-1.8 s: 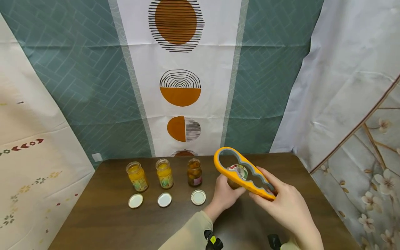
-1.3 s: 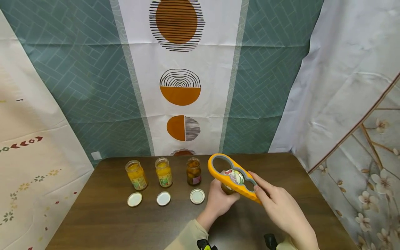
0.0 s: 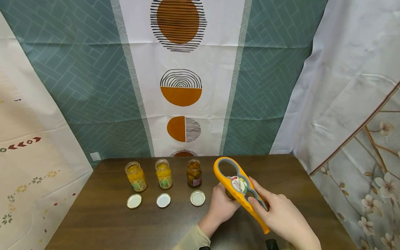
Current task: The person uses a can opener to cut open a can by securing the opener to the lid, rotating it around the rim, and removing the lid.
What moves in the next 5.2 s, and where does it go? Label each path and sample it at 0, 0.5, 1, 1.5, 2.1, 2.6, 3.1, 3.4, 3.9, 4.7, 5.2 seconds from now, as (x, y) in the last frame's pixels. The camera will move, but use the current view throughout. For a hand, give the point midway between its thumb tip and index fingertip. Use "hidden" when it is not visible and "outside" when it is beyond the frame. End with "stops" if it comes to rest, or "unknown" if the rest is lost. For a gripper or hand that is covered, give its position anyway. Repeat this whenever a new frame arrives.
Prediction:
orange and gray jar opener: (241, 188) (238, 188) (237, 187) (239, 189) (243, 199) (242, 201) (248, 194) (254, 189) (260, 185) (260, 185) (257, 186)
glass jar of pale yellow fruit: (231, 195) hidden hidden hidden (230, 213) (230, 216) (232, 208) (232, 198) (229, 183) (226, 174) (224, 174)
jar lid with colorful printed top and white underside: (239, 185) (236, 184) (235, 183) (237, 185) (241, 196) (240, 198) (245, 191) (252, 185) (258, 181) stops
left hand: (242, 190) (239, 188) (238, 187) (242, 191) (246, 210) (244, 214) (245, 207) (245, 194) (237, 179) (228, 171) (227, 169)
right hand: (246, 189) (242, 187) (238, 192) (241, 194) (247, 206) (246, 208) (253, 202) (260, 196) (264, 193) stops

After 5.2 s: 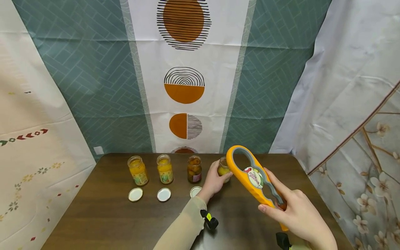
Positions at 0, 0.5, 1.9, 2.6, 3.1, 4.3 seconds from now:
orange and gray jar opener: (256, 181) (251, 181) (238, 189) (236, 188) (246, 182) (276, 172)
jar lid with colorful printed top and white underside: (254, 177) (249, 176) (236, 187) (235, 186) (232, 189) (231, 198)
left hand: (226, 166) (221, 164) (234, 181) (232, 181) (236, 184) (231, 201)
right hand: (260, 188) (255, 187) (241, 195) (246, 193) (260, 186) (284, 182)

